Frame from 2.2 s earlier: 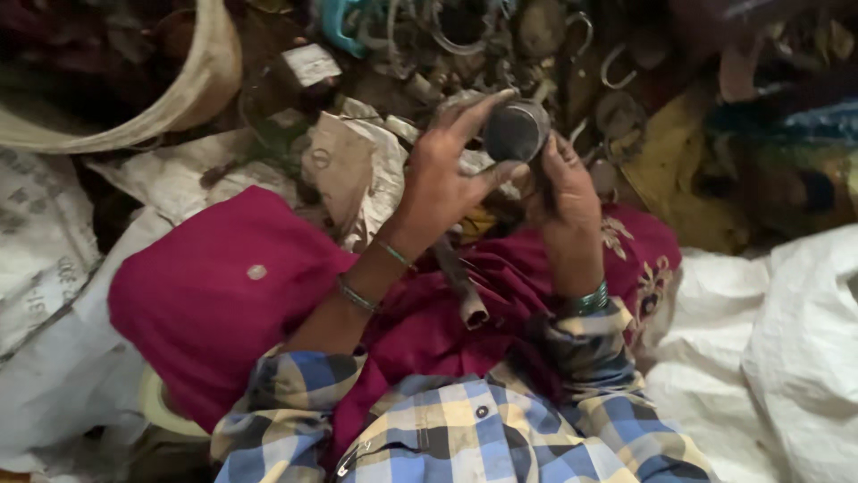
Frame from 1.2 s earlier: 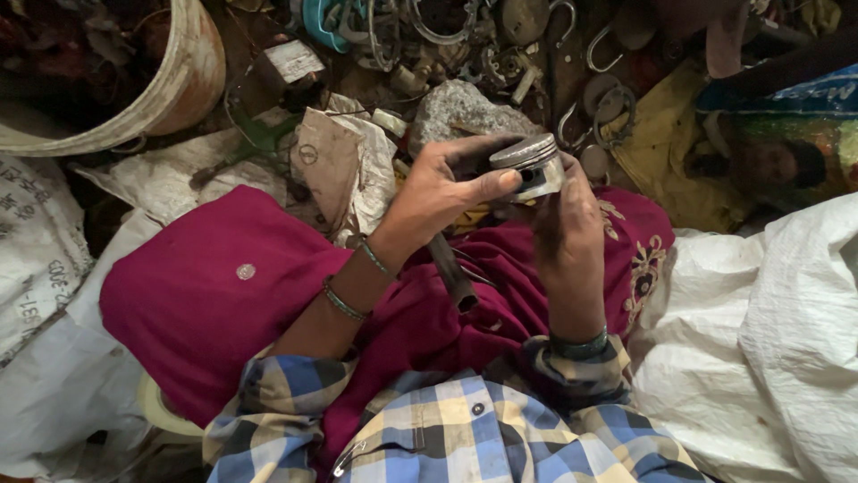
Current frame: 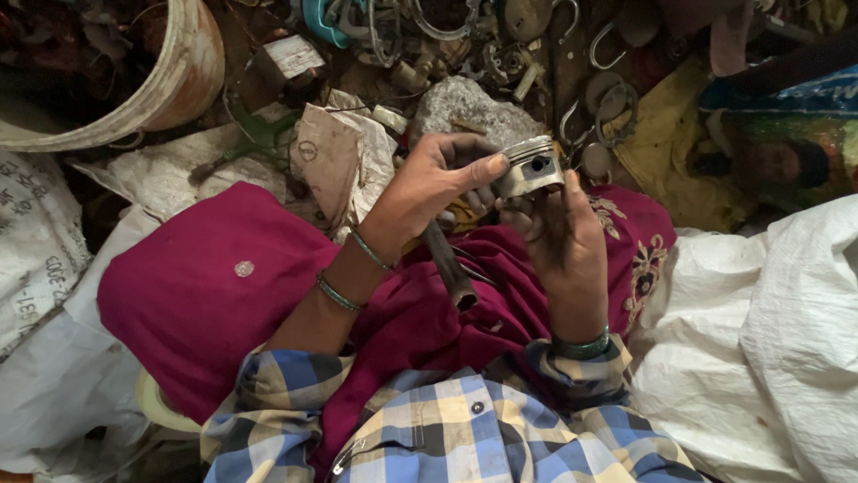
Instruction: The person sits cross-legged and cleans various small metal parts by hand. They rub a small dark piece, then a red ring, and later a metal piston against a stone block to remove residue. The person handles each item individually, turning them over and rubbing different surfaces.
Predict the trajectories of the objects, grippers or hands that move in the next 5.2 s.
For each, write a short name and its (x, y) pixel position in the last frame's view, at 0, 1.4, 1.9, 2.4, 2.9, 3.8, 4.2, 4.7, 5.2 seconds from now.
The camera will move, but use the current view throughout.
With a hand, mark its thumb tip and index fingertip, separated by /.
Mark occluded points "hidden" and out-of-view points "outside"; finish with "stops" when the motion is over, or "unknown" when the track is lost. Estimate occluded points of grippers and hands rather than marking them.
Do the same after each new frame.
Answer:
metal piston: (528, 166) (552, 157) (523, 160) (511, 194) (541, 195) (556, 171) (546, 181) (539, 205) (525, 197)
left hand: (499, 164)/(505, 161) (524, 183)/(525, 147) (503, 156)/(503, 143) (498, 170)/(502, 148) (454, 133)/(452, 116) (441, 136)/(431, 107) (485, 176)/(485, 144) (512, 183)/(526, 198) (514, 195)/(517, 172)
right hand: (576, 176)/(535, 163) (594, 160)/(559, 150) (584, 164)/(542, 150) (551, 184)/(523, 173) (554, 193)/(548, 177) (537, 181)/(567, 155) (536, 198)/(544, 154) (536, 230)/(533, 179) (569, 222)/(531, 191)

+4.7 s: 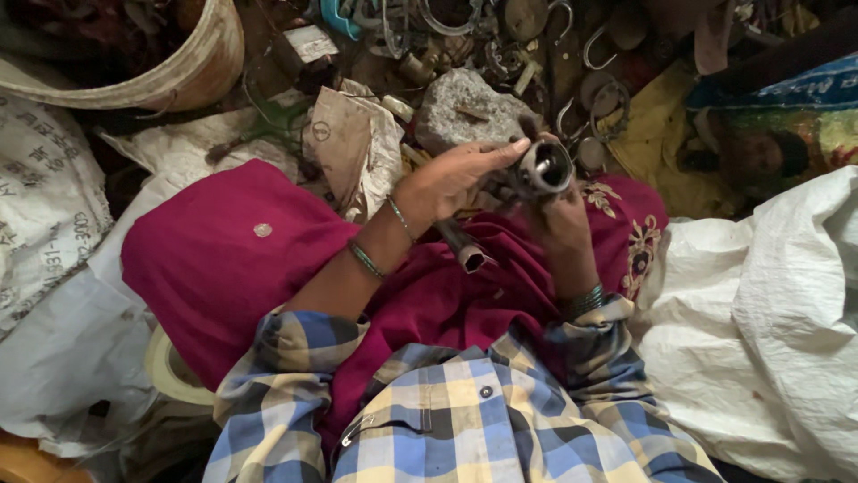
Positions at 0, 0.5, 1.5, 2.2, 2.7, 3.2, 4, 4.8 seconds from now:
metal piston: (546, 168) (533, 159) (538, 160) (582, 134) (543, 154) (525, 165) (712, 146) (576, 142)
left hand: (521, 143)/(533, 164) (523, 155)/(524, 142) (479, 110)/(471, 82) (478, 110)/(473, 89) (481, 113)/(476, 92) (487, 117)/(478, 93) (485, 128)/(472, 98) (544, 159)/(535, 131)
right hand: (544, 191)/(539, 146) (575, 174)/(538, 154) (515, 159)/(549, 145) (537, 169)/(577, 138) (530, 154)/(574, 130) (530, 161)/(573, 136) (623, 172)/(667, 147) (617, 144)/(565, 155)

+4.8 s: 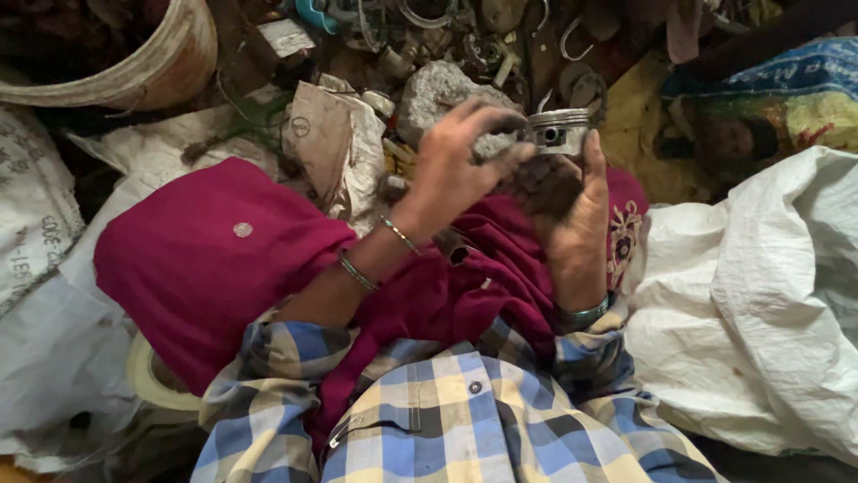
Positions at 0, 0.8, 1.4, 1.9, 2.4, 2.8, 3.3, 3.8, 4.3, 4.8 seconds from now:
metal piston: (558, 133) (560, 129) (579, 130) (511, 164) (528, 159) (532, 163) (571, 113) (526, 147) (527, 155) (549, 125)
left hand: (527, 150)/(517, 123) (488, 153)/(481, 89) (464, 135)/(451, 82) (465, 138)/(455, 86) (458, 136)/(449, 85) (452, 141)/(444, 86) (457, 143)/(448, 91) (463, 143)/(454, 92) (463, 142)/(457, 88) (467, 137)/(466, 91)
right hand: (598, 134)/(547, 146) (545, 136)/(559, 131) (549, 141)/(569, 136) (510, 156)/(545, 134) (509, 152)/(542, 136) (511, 159)/(545, 140) (541, 134)/(571, 122) (526, 137)/(556, 117) (514, 146)/(547, 132) (572, 124)/(544, 137)

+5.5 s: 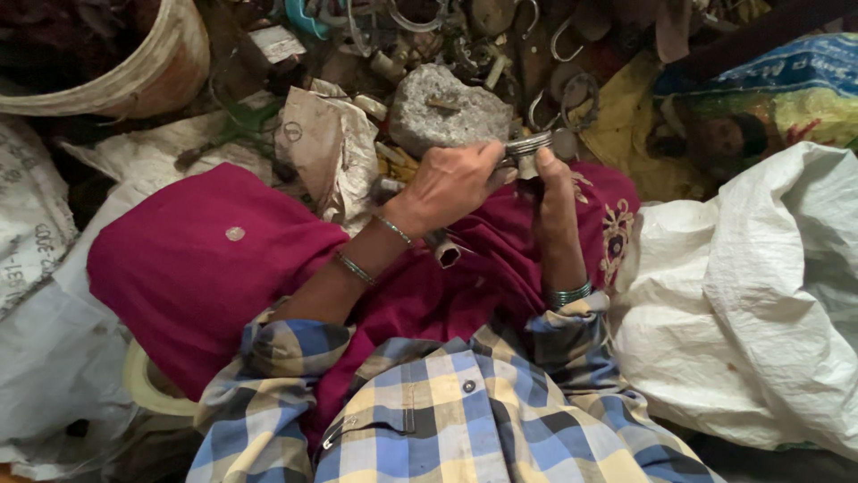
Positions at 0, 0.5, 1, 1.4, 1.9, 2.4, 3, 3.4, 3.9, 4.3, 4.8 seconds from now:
metal piston: (528, 153) (538, 150) (488, 176) (511, 143) (505, 153) (550, 121) (515, 152) (483, 145) (463, 109) (434, 133) (415, 127)
left hand: (512, 172)/(494, 156) (522, 168)/(505, 159) (458, 104)/(439, 93) (463, 110)/(444, 96) (466, 113)/(448, 97) (466, 112)/(447, 93) (466, 119)/(450, 97) (479, 132)/(488, 118) (457, 107)/(438, 93) (411, 83)/(433, 84) (375, 76)/(394, 61)
right hand: (549, 152)/(527, 164) (557, 144)/(540, 150) (482, 163)/(508, 164) (494, 142)/(524, 146) (498, 149)/(528, 153) (509, 138)/(535, 134) (495, 160)/(526, 154) (518, 132)/(492, 156) (504, 134)/(472, 144) (437, 165)/(437, 173) (416, 164)/(415, 162)

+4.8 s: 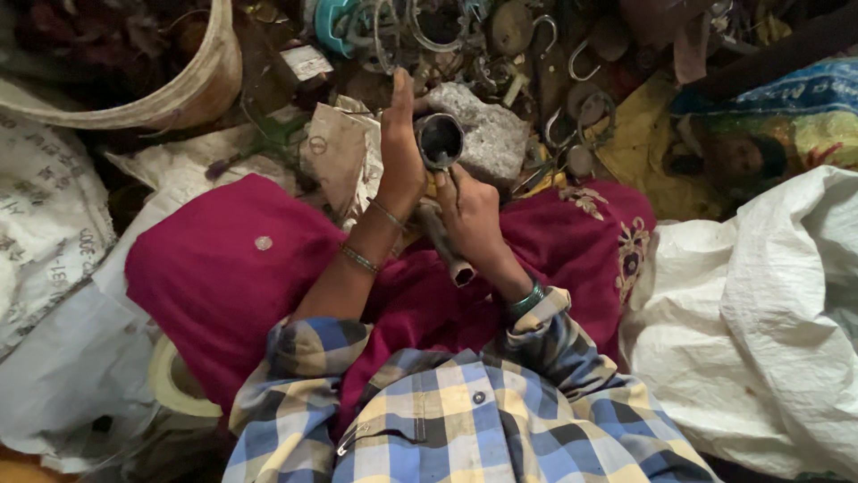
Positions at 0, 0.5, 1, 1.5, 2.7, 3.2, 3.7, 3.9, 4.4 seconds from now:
metal piston: (438, 140) (452, 153) (492, 176) (535, 171) (534, 159) (552, 138) (589, 117) (548, 138) (552, 134)
left hand: (401, 90)/(420, 76) (410, 94)/(459, 122) (472, 124)/(468, 88) (453, 107)/(452, 100) (452, 104)/(452, 104) (445, 104)/(442, 109) stops
right hand: (439, 175)/(438, 173) (449, 186)/(445, 181) (486, 187)/(495, 150) (526, 169)/(545, 160) (526, 163)/(544, 132) (549, 150)/(567, 119) (553, 145)/(577, 123) (538, 144)/(561, 124) (548, 146)/(561, 131)

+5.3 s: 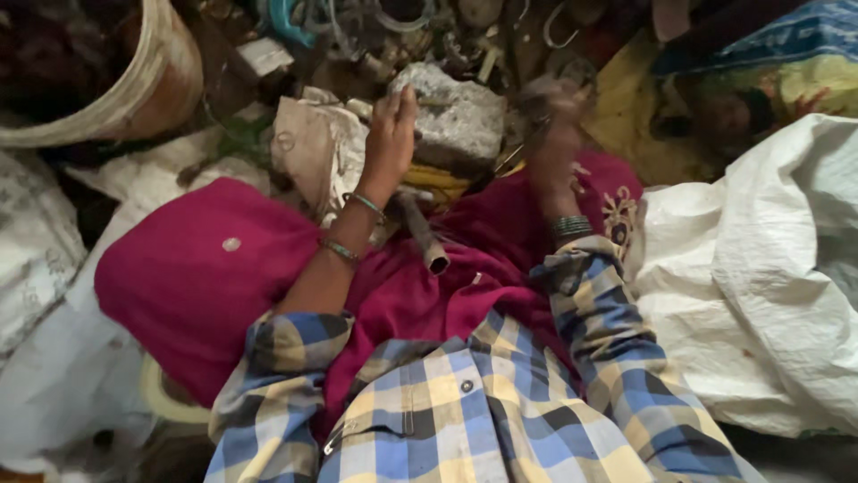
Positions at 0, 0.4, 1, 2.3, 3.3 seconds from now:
metal piston: (547, 103) (510, 125) (514, 126) (578, 139) (720, 146)
left hand: (406, 104)/(407, 115) (409, 105)/(412, 105) (416, 103)/(420, 103) (515, 199)/(488, 210) (471, 148)/(461, 150)
right hand: (521, 125)/(544, 103) (509, 137)/(522, 107) (507, 140)/(520, 108) (596, 107)/(581, 114) (773, 165)/(724, 128)

